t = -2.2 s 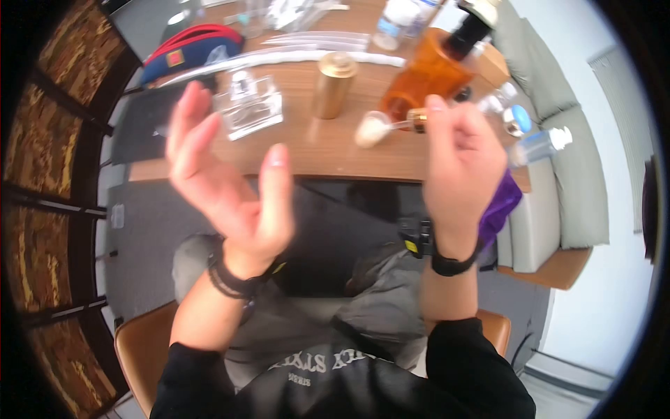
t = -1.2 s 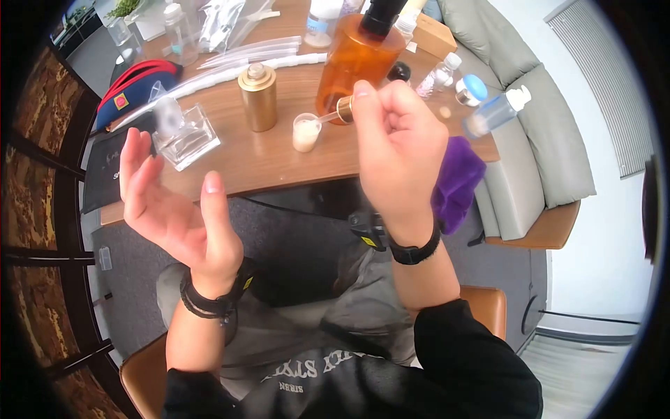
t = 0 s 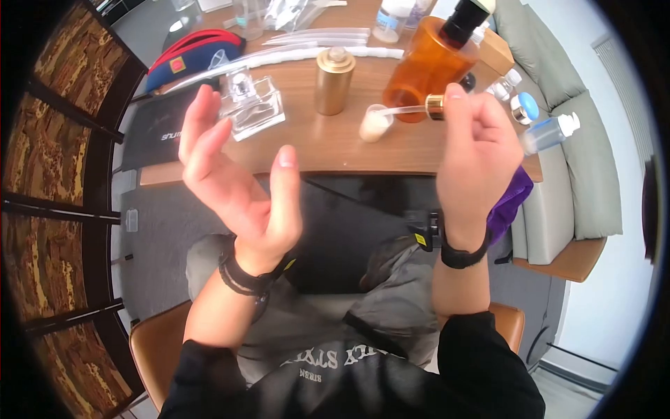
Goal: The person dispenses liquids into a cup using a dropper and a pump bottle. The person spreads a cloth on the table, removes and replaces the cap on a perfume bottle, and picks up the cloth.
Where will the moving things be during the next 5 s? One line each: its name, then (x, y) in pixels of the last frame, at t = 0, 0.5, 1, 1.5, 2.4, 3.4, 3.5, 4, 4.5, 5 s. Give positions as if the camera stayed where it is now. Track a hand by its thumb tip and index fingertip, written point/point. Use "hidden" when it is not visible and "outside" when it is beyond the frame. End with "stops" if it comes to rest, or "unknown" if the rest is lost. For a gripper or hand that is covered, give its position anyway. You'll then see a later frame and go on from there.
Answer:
glass dropper with gold collar: (431, 107) (436, 110) (428, 107) (427, 108) (403, 109) (473, 130) (478, 131) (476, 130) (489, 126) (461, 130)
small clear plastic cup: (375, 124) (375, 124) (375, 124) (375, 124) (375, 124) hidden hidden (407, 131) (400, 122) (395, 137)
left hand: (285, 149)/(221, 118) (297, 155)/(263, 124) (303, 157)/(286, 130) (301, 156)/(290, 129) (255, 131)/(222, 106) (365, 153)/(377, 120) (387, 140)/(405, 114) (403, 144)/(415, 114) (392, 137)/(409, 99) (393, 152)/(386, 88)
right hand: (448, 87)/(451, 125) (447, 89)/(446, 124) (437, 89)/(440, 124) (437, 89)/(440, 124) (406, 91)/(420, 125) (505, 138)/(499, 133) (520, 133)/(512, 126) (491, 127)/(488, 126) (504, 127)/(501, 121) (493, 123)/(490, 116)

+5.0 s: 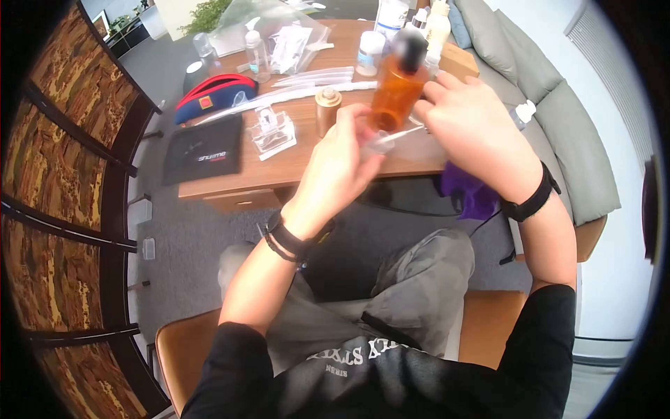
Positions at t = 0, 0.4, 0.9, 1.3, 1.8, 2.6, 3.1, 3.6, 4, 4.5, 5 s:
glass dropper with gold collar: (412, 130) (387, 136) (377, 69) (343, 62) (308, 63) (324, 89) (326, 92) (327, 93) (323, 92) (308, 49) (258, 43)
gold cylindrical bottle: (328, 110) (328, 110) (328, 110) (330, 108) (334, 110) (333, 109) (331, 113) (328, 111) (329, 108) (312, 72) (262, 64)
small clear plastic cup: (375, 146) (363, 151) (340, 143) (333, 142) stops
left hand: (375, 157)/(363, 112) (363, 163)/(346, 121) (342, 155)/(321, 124) (336, 155)/(314, 126) (337, 154)/(316, 128) (333, 153)/(312, 126) (355, 147)/(310, 116) (356, 143)/(308, 112) (355, 144)/(306, 109) (340, 139)/(315, 125) (321, 140)/(304, 131)
right hand: (439, 121)/(436, 117) (406, 131)/(406, 121) (399, 70)/(411, 59) (366, 59)/(377, 49) (324, 58)/(324, 44) (339, 83)/(338, 72) (333, 74)/(344, 69) (329, 77)/(348, 69) (328, 80)/(344, 69) (312, 38)/(324, 33) (262, 38)/(269, 32)

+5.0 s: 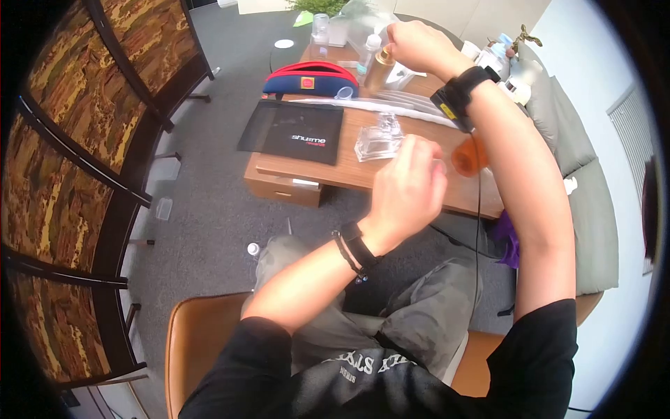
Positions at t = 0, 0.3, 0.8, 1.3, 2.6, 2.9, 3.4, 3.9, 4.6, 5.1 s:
glass dropper with gold collar: (388, 51) (376, 58) stops
amber pump bottle: (469, 155) (469, 155) (469, 155) (469, 155) (452, 60) (443, 64) stops
squat glass bottle with black cap: (496, 160) (496, 160) (496, 160) (496, 160) (496, 160) (496, 160) (496, 160) (496, 160) (496, 160) (523, 151)
left hand: (441, 166)/(434, 154) (432, 175)/(432, 158) (432, 177)/(434, 162) (439, 182)/(441, 168) (441, 181)/(440, 172) (436, 176)/(434, 168) (433, 176)/(433, 166) (440, 179)/(440, 170) (443, 182)/(442, 177) (443, 181)/(444, 175)
right hand: (393, 48)/(397, 45) (381, 53)/(386, 49) (461, 18)/(460, 15) (530, 122)/(532, 103) (472, 23)/(475, 19) (459, 29)/(460, 27) (469, 22)/(472, 16) (523, 141)/(528, 138) (501, 154)/(507, 149) (532, 139)/(535, 138)

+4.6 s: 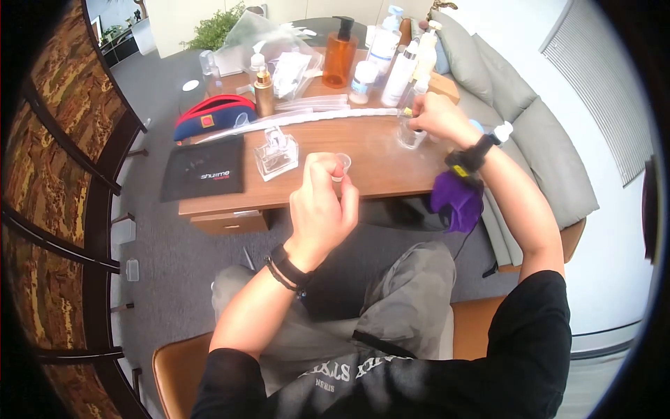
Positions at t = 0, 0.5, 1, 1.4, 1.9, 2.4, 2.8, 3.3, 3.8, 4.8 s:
squat glass bottle with black cap: (411, 133) (432, 114) (464, 62) (446, 69) (443, 75) stops
pale blue clear bottle with white pump: (494, 137) (494, 137) (494, 137) (494, 137) (494, 137) (494, 137) (494, 146) (490, 142) (480, 89) (441, 100)
right hand: (414, 125)/(421, 117) (441, 98)/(445, 96) (465, 48)/(473, 52) (446, 53)/(447, 44) (461, 40)/(459, 28) (524, 120)/(522, 105) (506, 127)/(513, 114) (509, 120)/(515, 99) (498, 62)/(505, 43) (455, 98)/(458, 87)

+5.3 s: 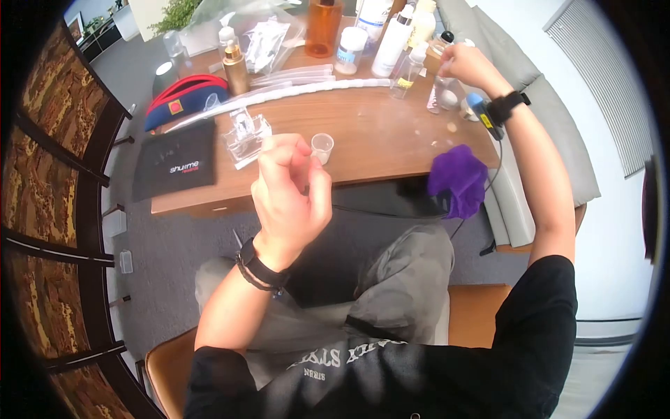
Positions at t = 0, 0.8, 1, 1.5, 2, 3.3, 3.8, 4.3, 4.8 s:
small clear bottle with white cap: (438, 94) hidden hidden hidden (465, 82) (465, 82) (465, 82) (466, 85) (463, 88)
right hand: (443, 73)/(446, 67) (451, 85)/(456, 78) (446, 71)/(451, 65) (442, 84)/(415, 78) (480, 77)/(446, 65) (502, 101)/(486, 84) (469, 113)/(468, 101) (470, 70)/(474, 64) (464, 73)/(464, 69)

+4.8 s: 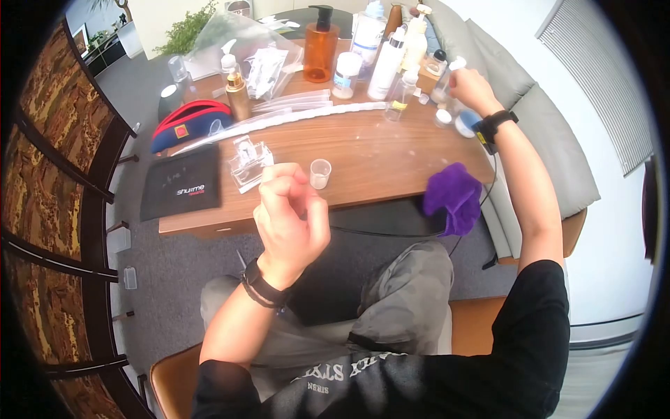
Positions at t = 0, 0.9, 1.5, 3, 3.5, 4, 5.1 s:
slim glass vial with gold cap: hidden (347, 99) (313, 107) (286, 116) stops
left hand: (307, 190)/(297, 186) (315, 206)/(313, 204) (344, 225)/(346, 228) (336, 199)/(314, 186) (330, 195)/(309, 181) (330, 193)/(308, 179) (335, 199)/(294, 173)
right hand: (456, 91)/(457, 87) (359, 75)/(354, 66) (314, 90)/(313, 74) (414, 67)/(424, 47) (417, 66)/(425, 43) (431, 60)/(441, 35) (469, 118)/(477, 106)

